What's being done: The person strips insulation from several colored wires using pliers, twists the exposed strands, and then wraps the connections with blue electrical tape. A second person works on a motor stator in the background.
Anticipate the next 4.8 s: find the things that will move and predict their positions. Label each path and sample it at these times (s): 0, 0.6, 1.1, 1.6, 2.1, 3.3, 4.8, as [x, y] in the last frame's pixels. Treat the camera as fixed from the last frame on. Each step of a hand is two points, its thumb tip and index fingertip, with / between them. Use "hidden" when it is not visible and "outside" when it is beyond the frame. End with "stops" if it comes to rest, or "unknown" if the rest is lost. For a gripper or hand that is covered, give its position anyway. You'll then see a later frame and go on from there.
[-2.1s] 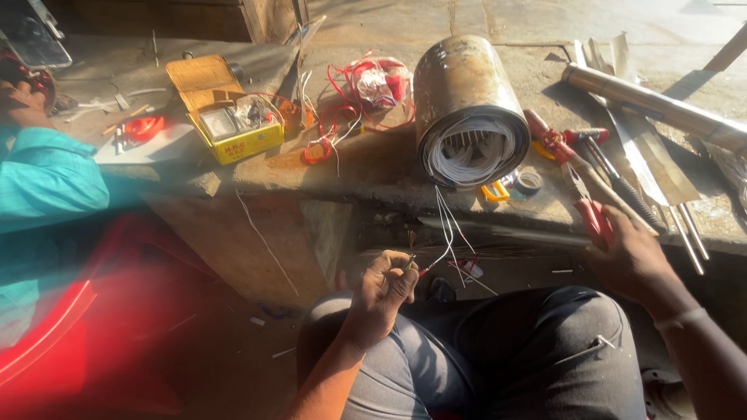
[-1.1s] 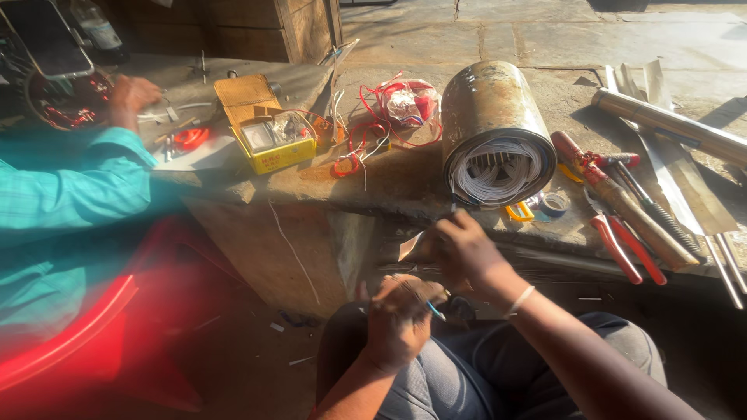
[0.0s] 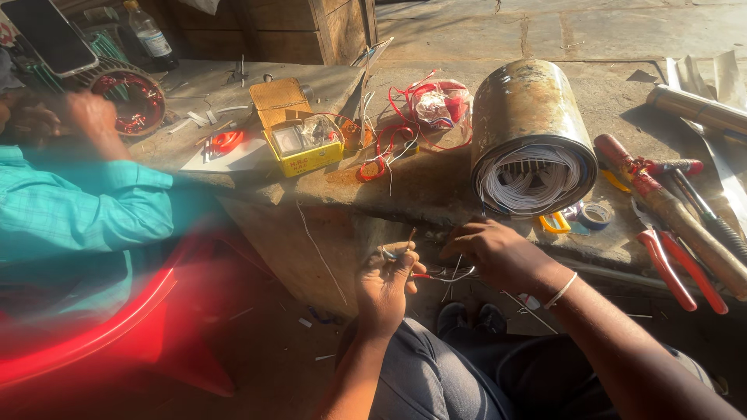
black cable with colored wire ends: [404, 264] [426, 232] [425, 234] [427, 231] [433, 235] [440, 247] [440, 246]
white stator lead wires: [460, 270] [472, 260] [473, 272] [472, 271] [468, 272] [476, 273] [468, 273]
left hand: [409, 257]/[413, 249] [444, 225]/[443, 218] [439, 229]/[441, 227] [439, 231]/[439, 230] [443, 229]/[446, 229] [448, 241]/[454, 236] [454, 239]/[453, 233]
right hand: [461, 256]/[444, 252] [465, 220]/[459, 208] [457, 234]/[449, 226] [451, 229]/[452, 227] [461, 240]/[459, 213] [463, 234]/[462, 236] [470, 250]/[468, 239]

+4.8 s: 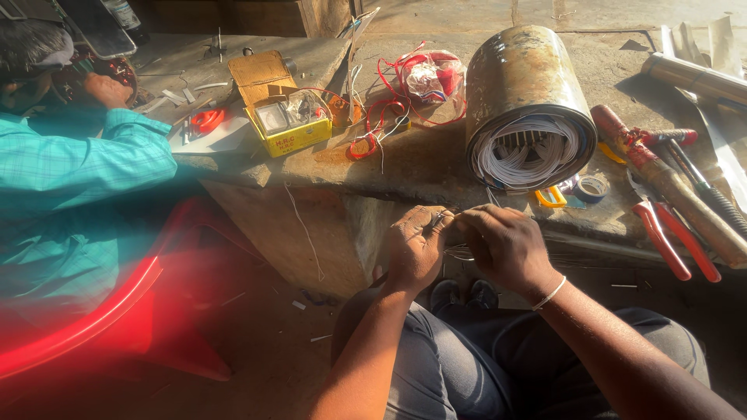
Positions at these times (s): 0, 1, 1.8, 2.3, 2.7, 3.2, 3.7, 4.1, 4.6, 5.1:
red-handled pliers: [657, 218] [657, 218] [657, 218] [657, 218] [657, 218] [657, 218] [657, 218] [657, 218] [653, 211] [501, 318]
black cable with colored wire ends: [434, 224] [437, 227] [445, 229] [444, 229] [440, 226] [436, 227] [450, 242] [450, 255] [438, 240] [427, 257]
white stator lead wires: [463, 251] [464, 250] [476, 249] [476, 248] [473, 250] [466, 251] [486, 220] [484, 230] [479, 222] [472, 231]
left hand: [449, 217]/[448, 210] [447, 218]/[451, 213] [450, 224]/[455, 218] [449, 223]/[455, 215] [445, 219]/[449, 213] [449, 216]/[450, 213] [460, 232]/[463, 229] [463, 257]/[467, 253] [451, 250]/[446, 244] [444, 263]/[442, 256]
right hand: [465, 228]/[462, 217] [470, 227]/[468, 217] [465, 219]/[463, 216] [459, 227]/[454, 226] [456, 223]/[451, 222] [460, 227]/[457, 218] [436, 296]/[445, 252] [476, 312]/[470, 278] [649, 230]/[664, 194] [500, 345]/[489, 351]

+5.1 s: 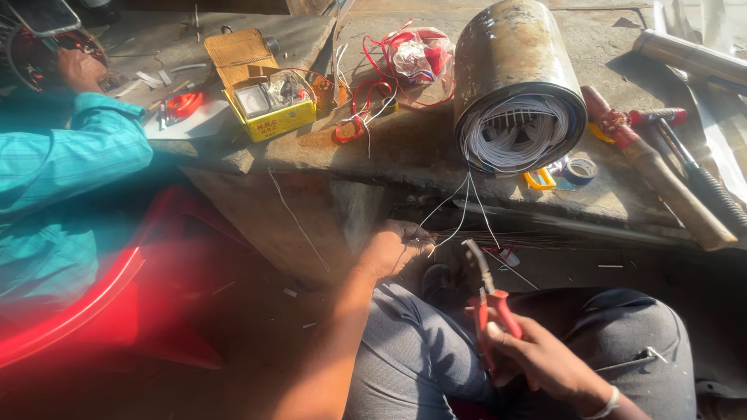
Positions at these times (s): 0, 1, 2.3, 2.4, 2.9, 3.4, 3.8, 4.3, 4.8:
red-handled pliers: [490, 301] [469, 289] [457, 278] [455, 276] [488, 282] [482, 277] [462, 265] [508, 273] [477, 269]
black cable with colored wire ends: [417, 241] [422, 236] [409, 230] [410, 231] [430, 238] [427, 231] [421, 230] [445, 241] [422, 226]
white stator lead wires: [461, 215] [473, 208] [463, 201] [464, 201] [470, 208] [475, 200] [472, 198] [475, 205] [473, 197]
left hand: [434, 247]/[431, 240] [440, 238]/[438, 240] [420, 225]/[427, 236] [421, 224]/[428, 240] [436, 243]/[444, 239] [437, 230]/[438, 233] [429, 223]/[436, 232] [452, 248]/[456, 245] [436, 219]/[442, 231]
right hand: [489, 327]/[478, 334] [462, 323]/[458, 286] [451, 306]/[448, 288] [447, 305]/[447, 282] [488, 304]/[491, 312] [481, 304]/[477, 274] [458, 289]/[460, 249] [519, 292]/[528, 309] [477, 300]/[475, 270]

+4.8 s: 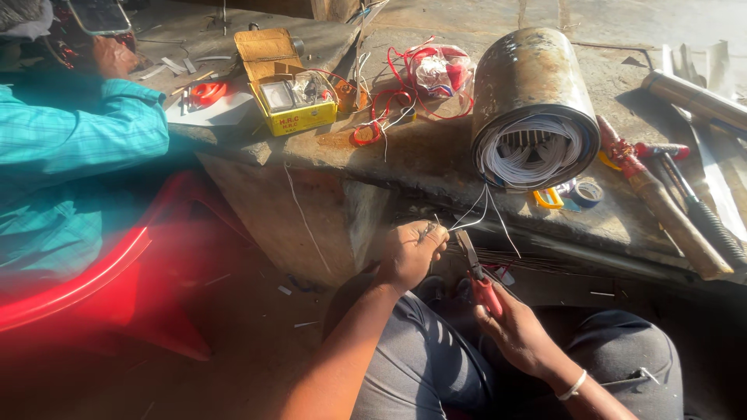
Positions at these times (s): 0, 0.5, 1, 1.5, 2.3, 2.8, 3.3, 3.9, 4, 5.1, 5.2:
red-handled pliers: [480, 280] [478, 283] [495, 290] [500, 288] [479, 284] [479, 292] stops
black cable with colored wire ends: [428, 233] [428, 239] [440, 251] [443, 251] [422, 252] [434, 244] [427, 246] [433, 246] [435, 248] stops
left hand: [443, 228]/[448, 241] [445, 236]/[444, 237] [453, 254]/[455, 257] [461, 257]/[458, 251] [440, 247]/[441, 251] [452, 245]/[449, 245] [436, 249]/[440, 255] [446, 253]/[442, 253] [446, 250]/[440, 249] [448, 247]/[449, 246] [450, 246]/[449, 249]
right hand: [476, 312]/[475, 283] [473, 308]/[478, 284] [492, 315]/[492, 282] [496, 315]/[496, 285] [475, 312]/[484, 276] [473, 318]/[470, 294] [474, 322]/[474, 294] [475, 319]/[478, 288] [475, 318]/[480, 286] [476, 320]/[479, 290] [476, 318]/[476, 291]

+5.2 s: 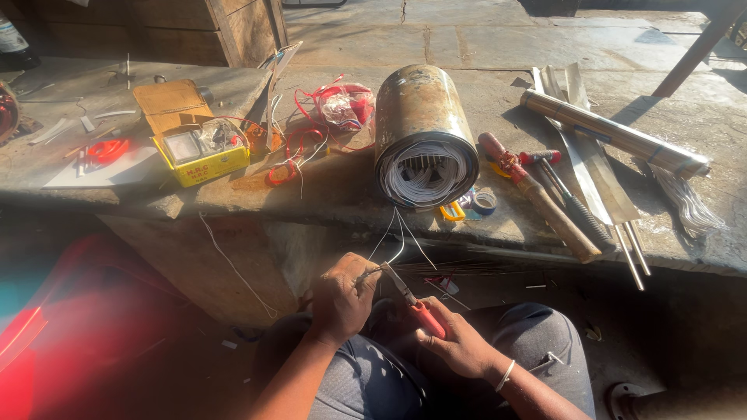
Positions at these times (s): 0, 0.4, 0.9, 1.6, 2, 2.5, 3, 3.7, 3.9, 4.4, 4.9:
red-handled pliers: [417, 307] [426, 301] [421, 305] [418, 305] [418, 302] [429, 302] [437, 300] [465, 322] [455, 312] [426, 311] [490, 303]
black cable with colored wire ends: [366, 274] [370, 268] [371, 274] [366, 279] [367, 269] [372, 278] [377, 272] [395, 285] [395, 282] [381, 271] [392, 280]
white stator lead wires: [400, 239] [403, 235] [398, 238] [400, 239] [403, 237] [408, 235] [412, 236] stops
left hand: [376, 270]/[376, 272] [385, 270]/[382, 260] [381, 278]/[385, 276] [376, 279]/[373, 273] [377, 271]/[376, 265] [386, 267]/[391, 278] [389, 272]/[385, 265] [406, 283]/[397, 285] [404, 280]/[395, 283] [394, 270]/[391, 284] [404, 276]/[400, 281]
right hand: [415, 334]/[413, 308] [430, 330]/[422, 296] [427, 333]/[414, 306] [421, 336]/[418, 306] [419, 330]/[416, 306] [429, 331]/[425, 302] [438, 329]/[431, 303] [477, 340]/[475, 349] [468, 328]/[473, 346] [426, 340]/[420, 311] [505, 338]/[483, 292]

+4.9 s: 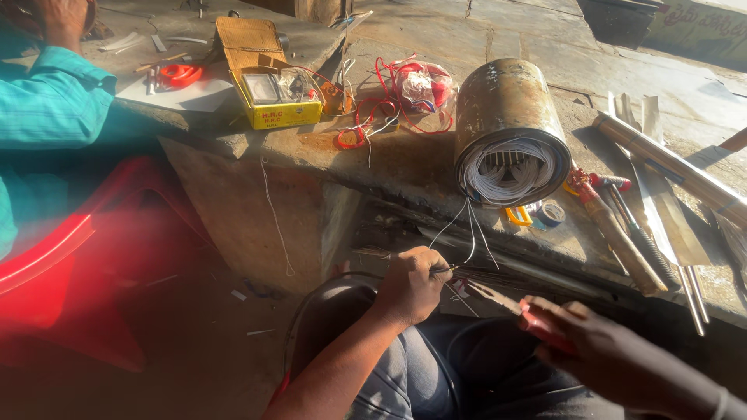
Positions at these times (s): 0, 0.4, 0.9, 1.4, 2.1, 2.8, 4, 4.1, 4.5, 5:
red-handled pliers: [528, 314] [494, 248] [490, 249] [500, 244] [510, 319] [498, 316] [459, 317] [456, 319] [450, 311] [452, 309]
black cable with colored wire ends: [438, 270] [441, 274] [440, 274] [435, 265] [434, 270] [434, 271] [425, 265] [424, 265] [419, 262] [415, 262]
left hand: [452, 269]/[446, 272] [452, 272]/[447, 275] [452, 272]/[444, 276] [446, 263]/[441, 267] [450, 269]/[445, 271] [449, 270]/[445, 272] [442, 263]/[435, 264] [442, 264]/[435, 265] [435, 262]/[429, 271] [431, 261]/[430, 269]
right hand: [538, 351]/[522, 302] [510, 238]/[472, 219] [511, 253]/[477, 224] [533, 254]/[482, 227] [523, 336]/[534, 349] [511, 342]/[519, 365] [458, 346]/[455, 314] [454, 345]/[453, 315] [446, 338]/[449, 305] [445, 331]/[446, 298]

